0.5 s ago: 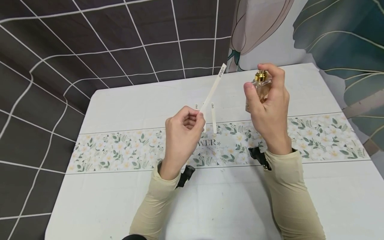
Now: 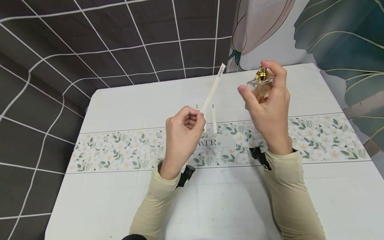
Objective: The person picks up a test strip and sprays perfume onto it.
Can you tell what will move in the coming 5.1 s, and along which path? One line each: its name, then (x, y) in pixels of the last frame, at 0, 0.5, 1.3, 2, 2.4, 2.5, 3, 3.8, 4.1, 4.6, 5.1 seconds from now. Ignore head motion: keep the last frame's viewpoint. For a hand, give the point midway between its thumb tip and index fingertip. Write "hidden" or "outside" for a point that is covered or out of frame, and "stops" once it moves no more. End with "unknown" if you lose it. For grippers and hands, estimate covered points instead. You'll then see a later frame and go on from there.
white paper test strip: (212, 90) (212, 90) (214, 90) (214, 91) (214, 91) (214, 91) (214, 91) (215, 91) (216, 91) (217, 92) (219, 86)
left hand: (205, 117) (205, 117) (206, 117) (206, 118) (206, 118) (206, 118) (207, 118) (207, 118) (208, 118) (209, 119) (212, 113)
right hand: (255, 73) (253, 74) (256, 74) (255, 74) (258, 72) (258, 72) (256, 73) (255, 74) (255, 74) (255, 74) (264, 70)

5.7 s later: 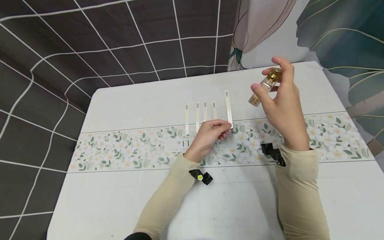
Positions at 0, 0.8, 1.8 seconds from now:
white paper test strip: (229, 109) (227, 118) (227, 119)
glass perfume bottle with gold sprayer: (264, 88) (259, 93) (249, 113)
right hand: (266, 70) (258, 77) (246, 107)

